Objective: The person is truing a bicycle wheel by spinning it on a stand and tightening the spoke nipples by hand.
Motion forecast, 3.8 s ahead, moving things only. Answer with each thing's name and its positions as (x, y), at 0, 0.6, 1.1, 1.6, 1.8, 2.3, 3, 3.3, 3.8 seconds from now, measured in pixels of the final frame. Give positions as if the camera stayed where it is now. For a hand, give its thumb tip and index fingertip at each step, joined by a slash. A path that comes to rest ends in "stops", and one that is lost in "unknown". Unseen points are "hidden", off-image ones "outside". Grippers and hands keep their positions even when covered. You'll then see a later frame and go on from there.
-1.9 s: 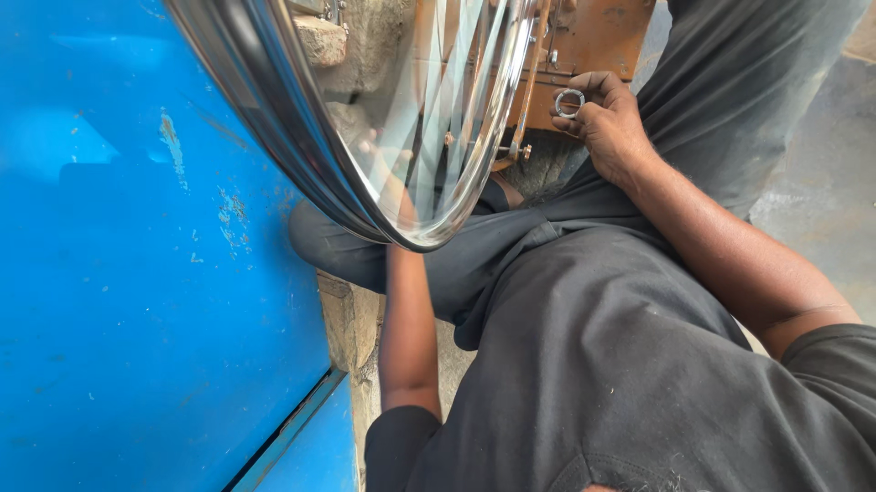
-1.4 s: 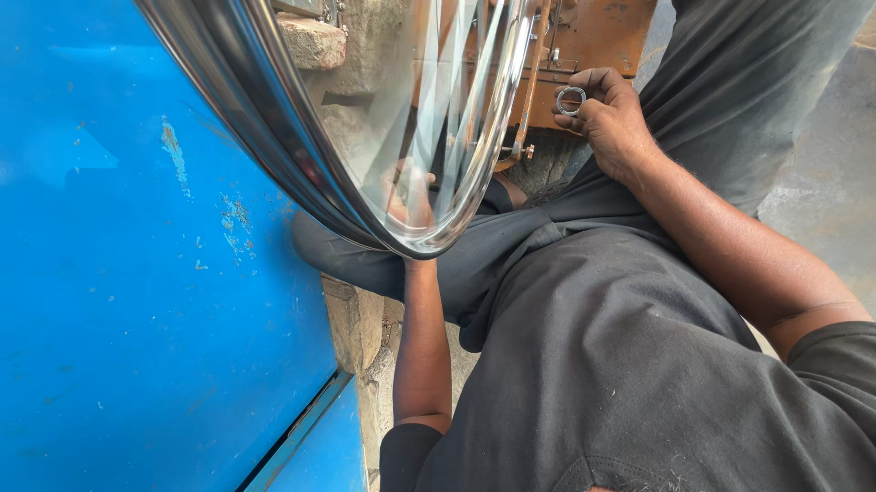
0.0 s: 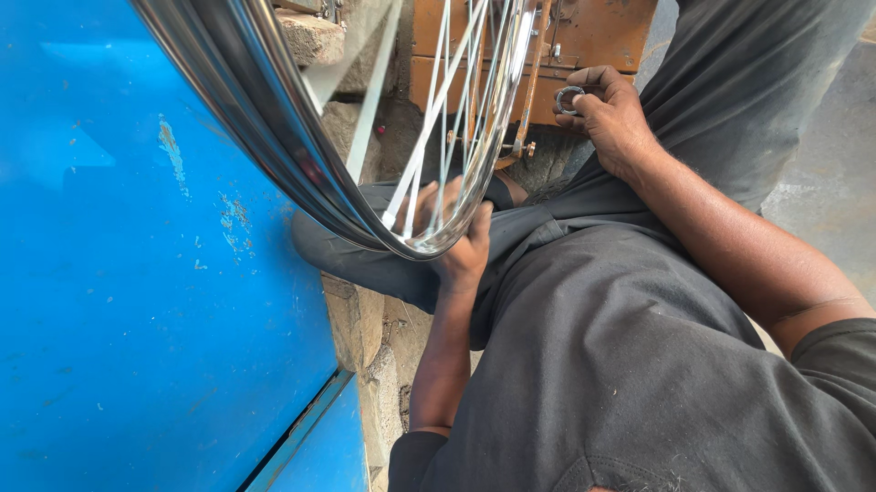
chrome spoked bicycle wheel: (356, 112) (356, 109) (367, 108) (363, 110) (371, 110) (370, 111) (387, 115) stops
round metal spoke wrench: (568, 101) (564, 103) (500, 128) (494, 130) (493, 131) (485, 133) (483, 167) stops
left hand: (491, 206)/(455, 184) (490, 224)/(446, 214) (502, 225)/(455, 207) stops
right hand: (577, 98)/(573, 82) (567, 97)/(562, 86) (504, 129)/(501, 110) (489, 149)/(506, 125) (485, 150)/(506, 124) (477, 137)/(506, 134) (489, 167)/(490, 154) (489, 180)/(491, 160) (479, 175)/(486, 163)

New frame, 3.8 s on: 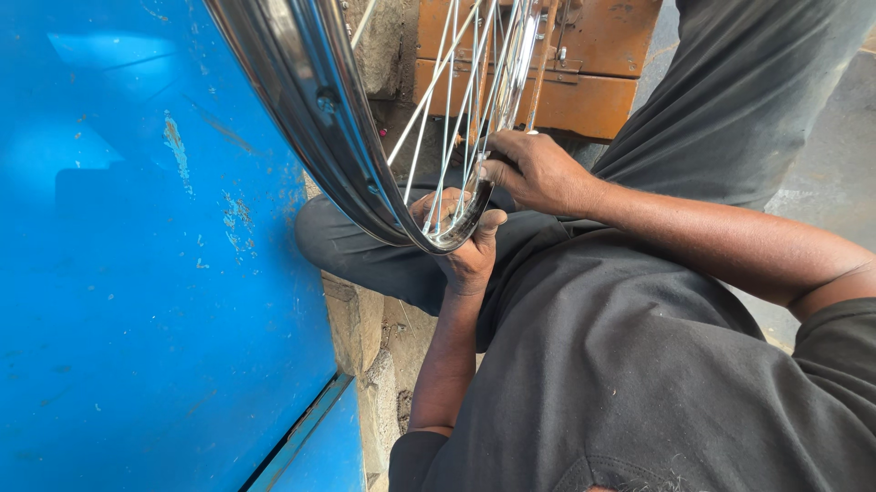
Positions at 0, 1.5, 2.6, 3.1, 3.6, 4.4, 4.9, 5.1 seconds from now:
round metal spoke wrench: (483, 165) (512, 117) hidden hidden hidden (517, 89) (561, 100) (559, 102)
left hand: (508, 219)/(462, 202) (496, 238)/(441, 213) (492, 240)/(446, 219) (491, 235)/(444, 214) (496, 236)/(448, 214) (476, 252)/(430, 207) (308, 153)/(353, 40) (399, 127)/(426, 94)
right hand: (481, 169)/(488, 158) (527, 112)/(514, 102) (498, 110)/(519, 106) (485, 111)/(510, 104) (500, 111)/(517, 108) (525, 92)/(522, 85) (572, 101)/(567, 79) (568, 103)/(562, 84)

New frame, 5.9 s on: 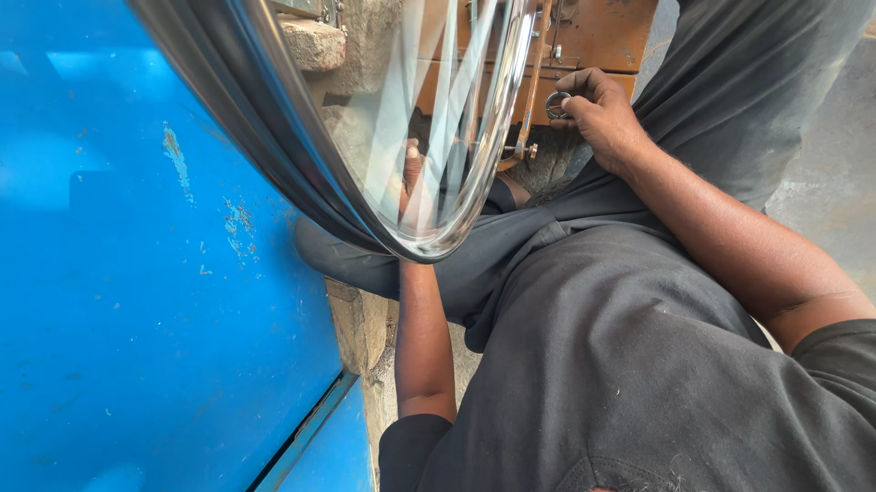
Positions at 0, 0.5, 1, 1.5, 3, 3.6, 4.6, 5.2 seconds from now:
round metal spoke wrench: (558, 105) (558, 106) (557, 110) (558, 129) hidden (555, 131) (503, 121) (502, 124)
left hand: (416, 154)/(420, 149) (436, 160)/(431, 152) (447, 162)/(441, 153) (454, 154)/(447, 136) (509, 199)/(475, 172) (497, 203)/(467, 182) (430, 170)/(427, 131) (495, 120)/(491, 82)
right hand: (566, 102)/(561, 85) (567, 102)/(561, 86) (564, 104)/(557, 90) (551, 106)/(552, 116) (545, 106)/(548, 123) (551, 114)/(548, 112) (507, 122)/(506, 109) (504, 130)/(508, 122)

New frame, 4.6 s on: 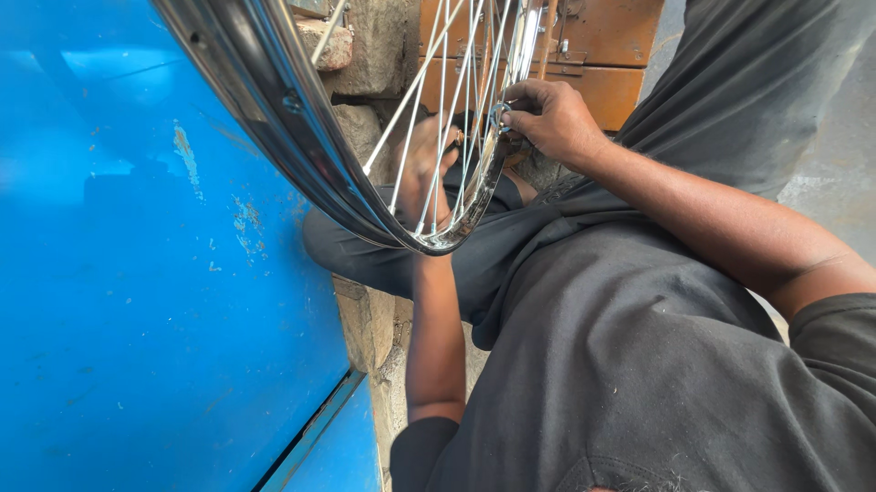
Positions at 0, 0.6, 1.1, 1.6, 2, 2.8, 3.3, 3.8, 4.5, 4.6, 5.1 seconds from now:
round metal spoke wrench: (502, 116) (502, 120) (505, 125) (499, 125) (499, 118) (502, 120) (502, 117) (501, 117) (507, 113) (516, 110) (567, 95)
left hand: (428, 165)/(426, 127) (492, 114)/(489, 77) (490, 115)/(493, 84) (484, 121)/(489, 129) (487, 121)/(490, 113) (482, 120)/(483, 91) (485, 119)/(478, 91) (485, 119)/(478, 91) (482, 118)/(476, 89) (480, 115)/(474, 85) (317, 123)/(343, 26)
right hand: (506, 118)/(505, 105) (503, 126)/(508, 118) (507, 122)/(505, 115) (501, 123)/(500, 116) (488, 119)/(503, 112) (502, 142)/(493, 121) (498, 135)/(502, 110) (497, 127)/(506, 111) (513, 113)/(513, 104) (527, 104)/(519, 100) (576, 100)/(569, 75)

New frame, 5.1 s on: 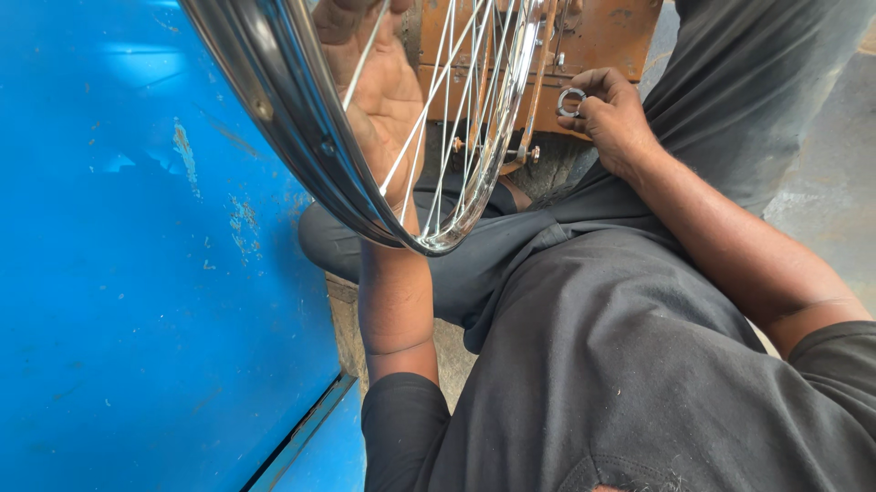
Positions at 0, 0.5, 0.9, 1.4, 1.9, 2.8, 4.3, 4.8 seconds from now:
chrome spoked bicycle wheel: (379, 109) (373, 113) (365, 112) (370, 114) (369, 115) (374, 113) (396, 113) (387, 112)
round metal spoke wrench: (572, 102) (565, 108) (567, 104) (564, 107) (564, 108) (504, 139) stops
left hand: (336, 117)/(366, 22) (416, 120)/(427, 103) (414, 158)/(419, 149) (503, 202)/(475, 182) (503, 198)/(475, 180) (418, 215)/(412, 168) (497, 139)/(473, 90) (495, 138)/(469, 94)
right hand: (582, 107)/(575, 82) (578, 108)/(567, 87) (579, 108)/(569, 88) (578, 109)/(566, 90) (576, 109)/(567, 89) (513, 138)/(507, 124) (491, 140)/(493, 131) (500, 148)/(513, 126)

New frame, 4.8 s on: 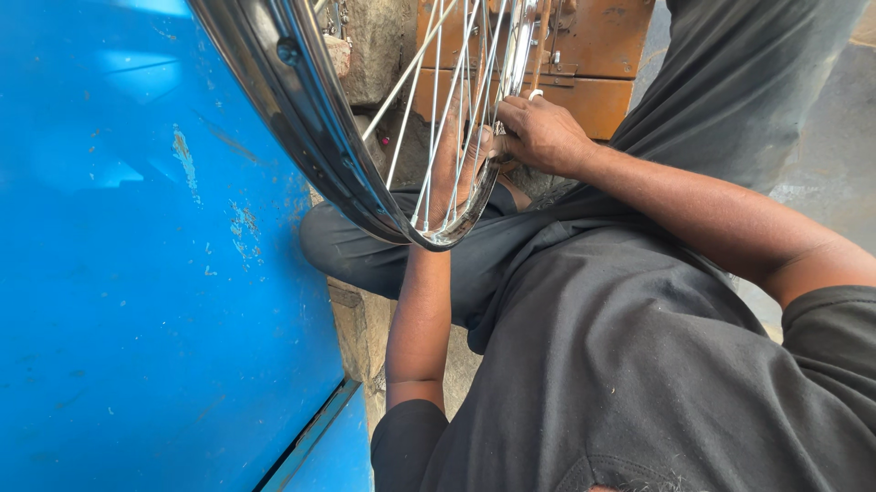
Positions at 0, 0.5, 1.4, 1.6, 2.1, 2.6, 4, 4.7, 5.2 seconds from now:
round metal spoke wrench: (498, 128) (498, 129) (485, 158) (482, 160) (477, 158) (481, 158) (501, 116) stops
left hand: (487, 131)/(461, 89) (488, 134)/(463, 91) (438, 122)/(442, 88) (420, 126)/(437, 97) (402, 134)/(431, 107) (403, 134)/(435, 107) (393, 138)/(425, 111) (397, 140)/(429, 111) (403, 146)/(429, 118)
right hand: (494, 144)/(506, 121) (495, 139)/(507, 129) (482, 156)/(485, 149) (481, 157)/(479, 153) (484, 167)/(476, 166) (481, 178)/(470, 156) (494, 122)/(496, 110) (498, 117)/(504, 107) (493, 126)/(496, 106)

